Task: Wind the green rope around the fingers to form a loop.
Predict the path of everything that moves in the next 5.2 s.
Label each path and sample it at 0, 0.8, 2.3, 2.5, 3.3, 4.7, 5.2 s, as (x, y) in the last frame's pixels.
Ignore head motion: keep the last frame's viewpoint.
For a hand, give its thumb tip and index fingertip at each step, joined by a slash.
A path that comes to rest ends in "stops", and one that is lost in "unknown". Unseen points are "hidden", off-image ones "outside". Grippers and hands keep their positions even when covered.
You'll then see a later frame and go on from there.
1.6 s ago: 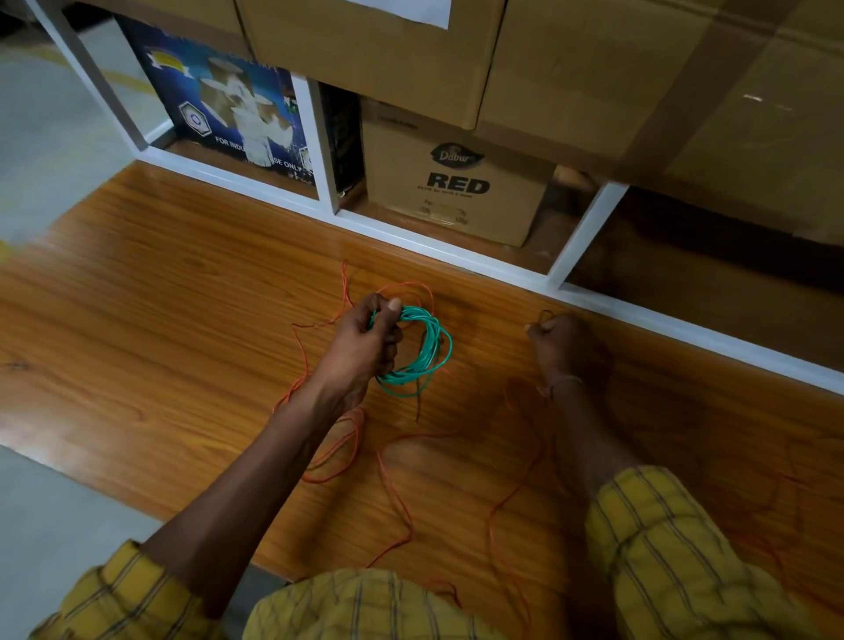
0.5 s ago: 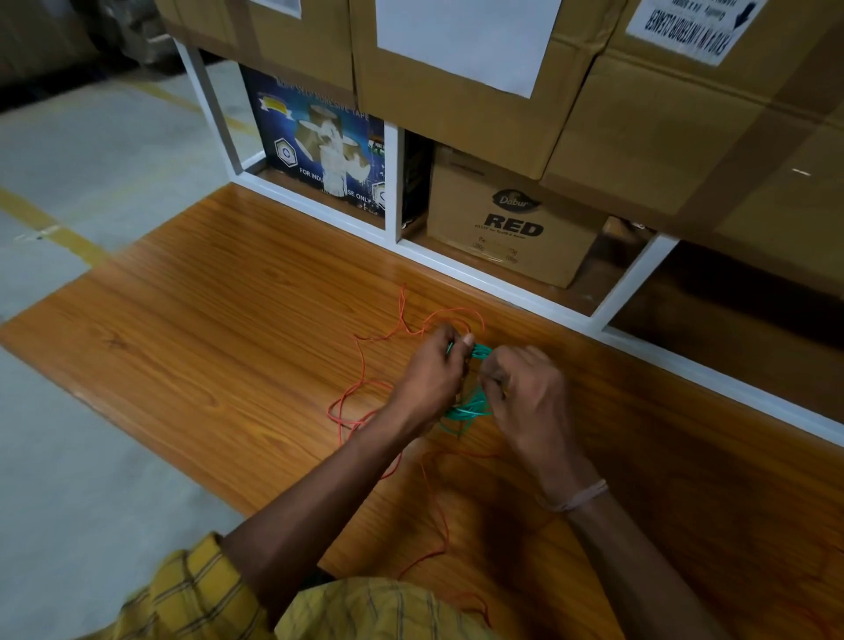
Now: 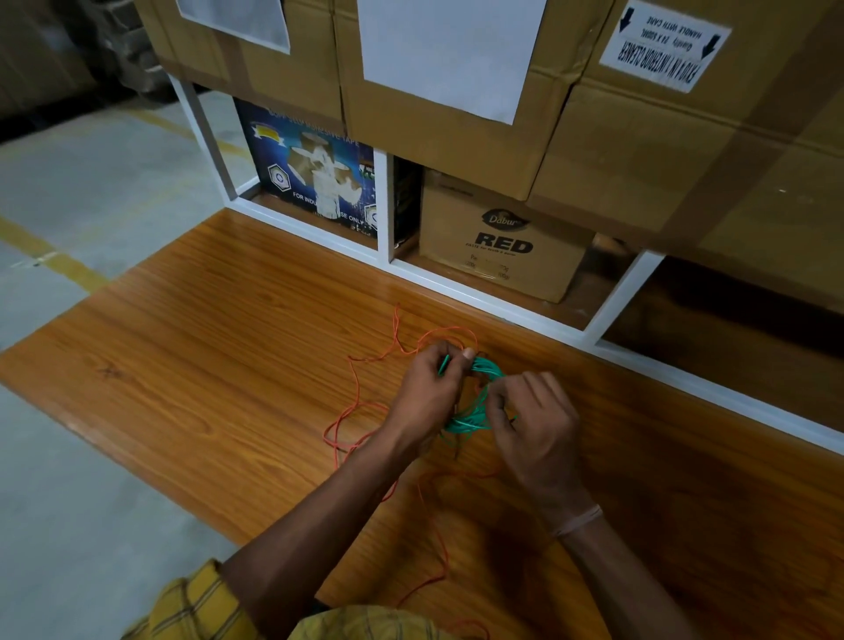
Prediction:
green rope: (476, 399) (487, 399) (493, 402) (490, 406) (483, 417) (463, 427) (474, 423)
black twist tie: hidden (501, 359) (509, 368) (506, 374) (504, 384) (490, 393) (495, 383)
left hand: (469, 349)/(471, 368) (480, 357)/(484, 358) (492, 361)/(497, 360) (492, 366)/(499, 365) (492, 377)/(498, 378) (479, 394)/(481, 394) (489, 379)/(481, 388)
right hand: (500, 388)/(502, 396) (523, 351)/(551, 323) (518, 370)/(522, 363) (515, 378)/(520, 372) (516, 383)/(517, 377) (505, 372)/(506, 374) (515, 364)/(514, 362)

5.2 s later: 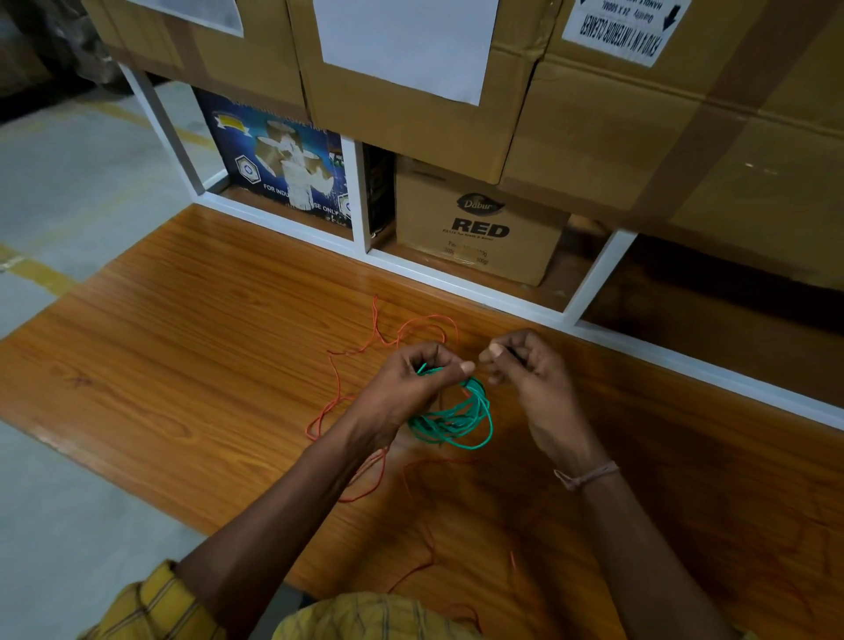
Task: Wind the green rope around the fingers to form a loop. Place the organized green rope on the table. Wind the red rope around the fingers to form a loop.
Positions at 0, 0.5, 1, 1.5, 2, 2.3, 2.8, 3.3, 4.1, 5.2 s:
green rope: (454, 412) (493, 364) (521, 337) (511, 333) stops
red rope: (340, 416) (340, 416) (340, 416) (340, 416) (362, 455) (361, 454) (341, 439) (343, 431) (359, 391) (342, 334)
black twist tie: (473, 371) (508, 331) hidden hidden hidden hidden hidden hidden hidden hidden
left hand: (467, 367)/(459, 376) (470, 316)/(491, 334) (466, 341)/(474, 334) (393, 403)/(408, 394) (326, 465)/(337, 462) (332, 470)/(334, 461) (304, 432)/(302, 423) (305, 420)/(311, 419) (326, 373)/(319, 376) (286, 297)/(283, 317)
right hand: (492, 351)/(491, 349) (508, 361)/(516, 352) (533, 333)/(535, 332) (512, 391)/(510, 387) (404, 531)/(423, 511) (433, 501)/(436, 494) (347, 444)/(345, 443) (346, 437)/(340, 439) (350, 408)/(354, 397) (331, 339)/(337, 328)

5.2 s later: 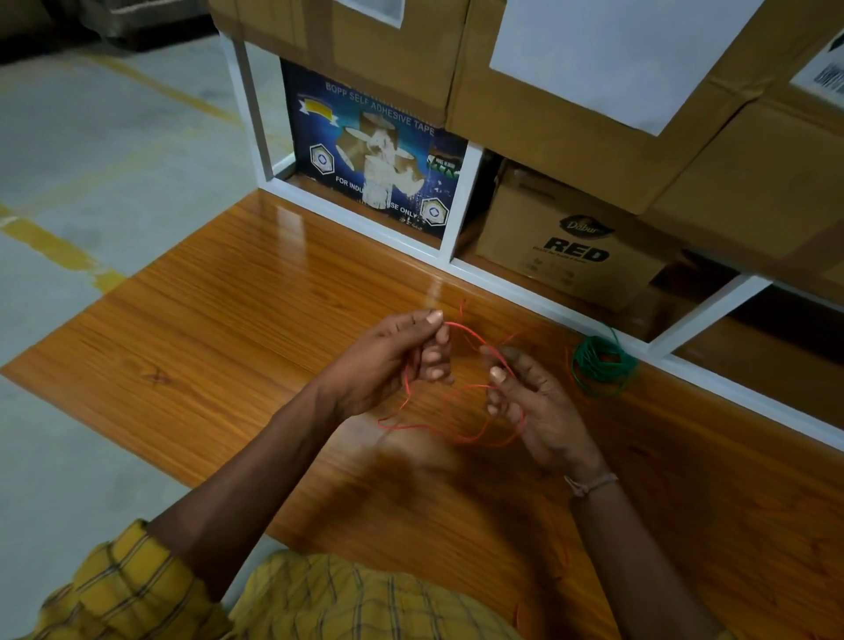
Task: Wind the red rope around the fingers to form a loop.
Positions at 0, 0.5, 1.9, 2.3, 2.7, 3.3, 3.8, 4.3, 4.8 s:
red rope: (468, 356) (453, 336) (445, 338) (432, 373) (466, 370) (464, 347) (430, 354) (425, 366) (425, 404)
left hand: (442, 319)/(448, 344) (400, 283)/(410, 290) (432, 297)/(451, 304) (432, 308)/(440, 298) (437, 343)/(448, 337) (435, 364)/(474, 383) (428, 300)/(458, 295) (407, 302)/(421, 280) (425, 305)/(435, 286)
right hand: (490, 369)/(480, 354) (491, 364)/(477, 374) (469, 371)/(457, 385) (431, 428)/(429, 428) (535, 396)/(495, 380) (528, 344)/(502, 350) (439, 442)/(443, 450) (492, 418)/(486, 412) (472, 473)/(450, 475)

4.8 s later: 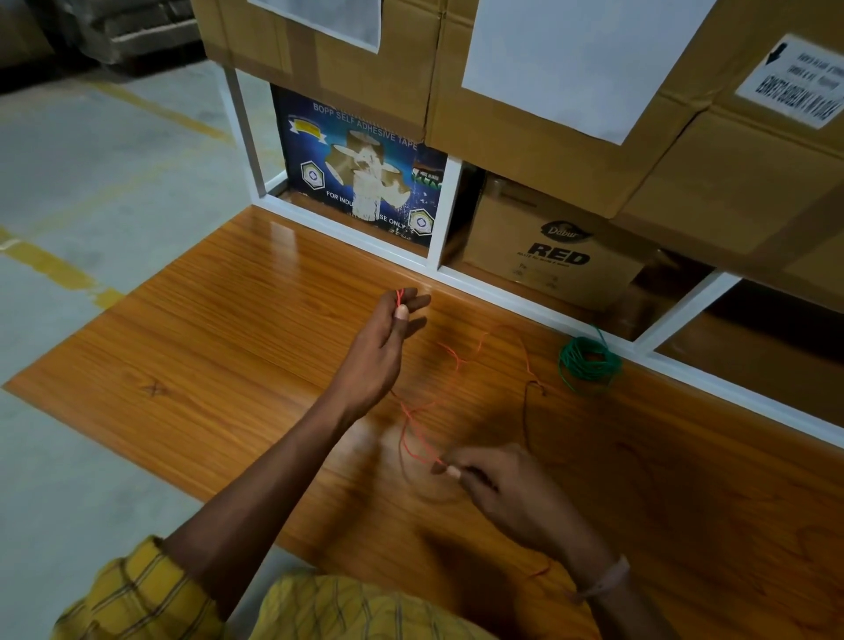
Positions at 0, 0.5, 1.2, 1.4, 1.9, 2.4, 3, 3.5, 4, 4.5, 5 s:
red rope: (409, 402) (502, 392) (524, 394) (523, 355) (527, 424) (508, 372) (528, 424) (525, 394) (545, 420) (541, 426) (512, 372)
left hand: (406, 308)/(417, 290) (495, 378)/(517, 388) (532, 367)/(529, 326) (534, 366)/(528, 312) (535, 399)/(559, 409) (471, 312)/(548, 330) (531, 365)/(551, 391) (482, 323)/(580, 368) (555, 377)/(553, 372) (525, 350)/(588, 420) (451, 314)/(536, 331)
right hand: (454, 467)/(434, 470) (572, 351)/(552, 362) (525, 459)/(509, 457) (540, 491)/(530, 498) (635, 359)/(608, 378) (521, 435)/(503, 449) (624, 406)/(600, 421) (521, 430)/(501, 430) (578, 487)/(572, 490) (613, 355)/(590, 368) (503, 485)/(481, 504)

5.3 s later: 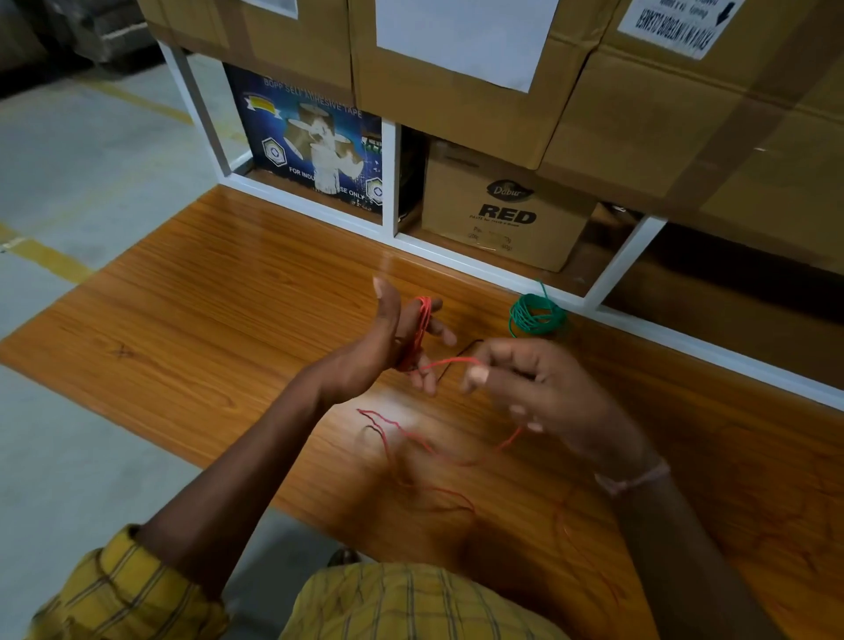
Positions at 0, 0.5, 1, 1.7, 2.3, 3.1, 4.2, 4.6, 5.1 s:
red rope: (419, 331) (443, 339) (428, 329) (431, 367) (423, 309) (458, 387) (462, 384) (452, 345) (444, 313)
left hand: (399, 286)/(449, 303) (372, 259)/(490, 330) (400, 275)/(449, 292) (399, 288)/(479, 358) (351, 250)/(446, 269) (422, 308)/(511, 380) (443, 330)/(503, 376) (375, 275)/(505, 330) (410, 267)/(462, 279)
right hand: (473, 370)/(467, 388) (478, 321)/(470, 334) (417, 433)/(404, 423) (496, 306)/(487, 325) (420, 424)/(409, 410) (533, 318)/(528, 331) (525, 346)/(528, 352) (490, 366)/(479, 388) (467, 452)/(474, 461)

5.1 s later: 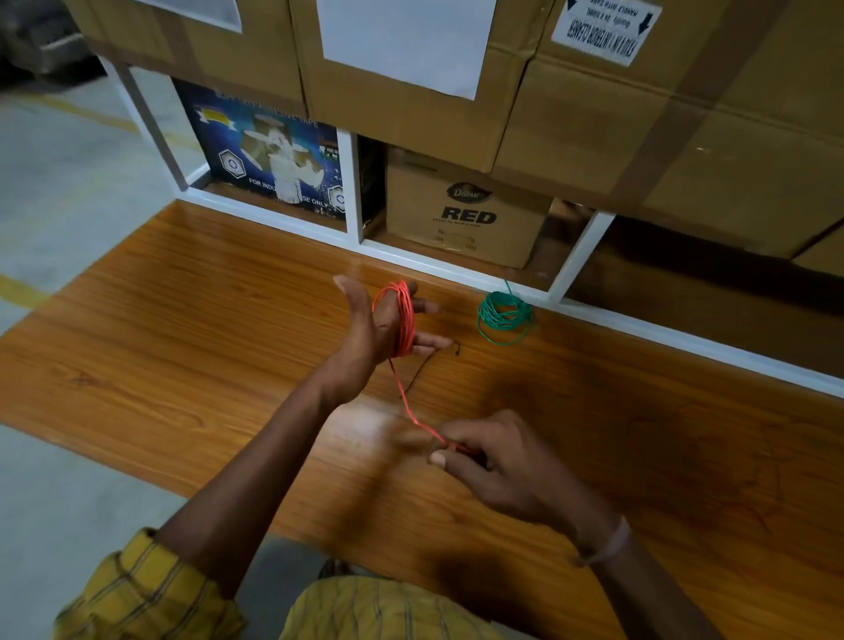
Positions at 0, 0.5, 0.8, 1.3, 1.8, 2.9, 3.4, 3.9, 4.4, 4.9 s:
red rope: (405, 319) (446, 396) (449, 370) (421, 331) (445, 389) (431, 389) (418, 342) (419, 373) (431, 372) (412, 348)
left hand: (365, 279)/(423, 284) (409, 346)/(493, 378) (373, 310)/(499, 354) (382, 284)/(441, 292) (408, 333)/(485, 370) (408, 342)/(470, 368) (339, 287)/(455, 317) (410, 333)/(449, 373) (352, 303)/(479, 359) (363, 298)/(444, 316)
right hand: (435, 452)/(443, 461) (527, 290)/(514, 302) (463, 375)/(447, 383) (433, 481)/(412, 460) (523, 299)/(506, 319) (493, 324)/(490, 335) (430, 422)/(427, 440) (458, 399)/(465, 410) (463, 352)/(451, 359) (415, 467)/(420, 465)

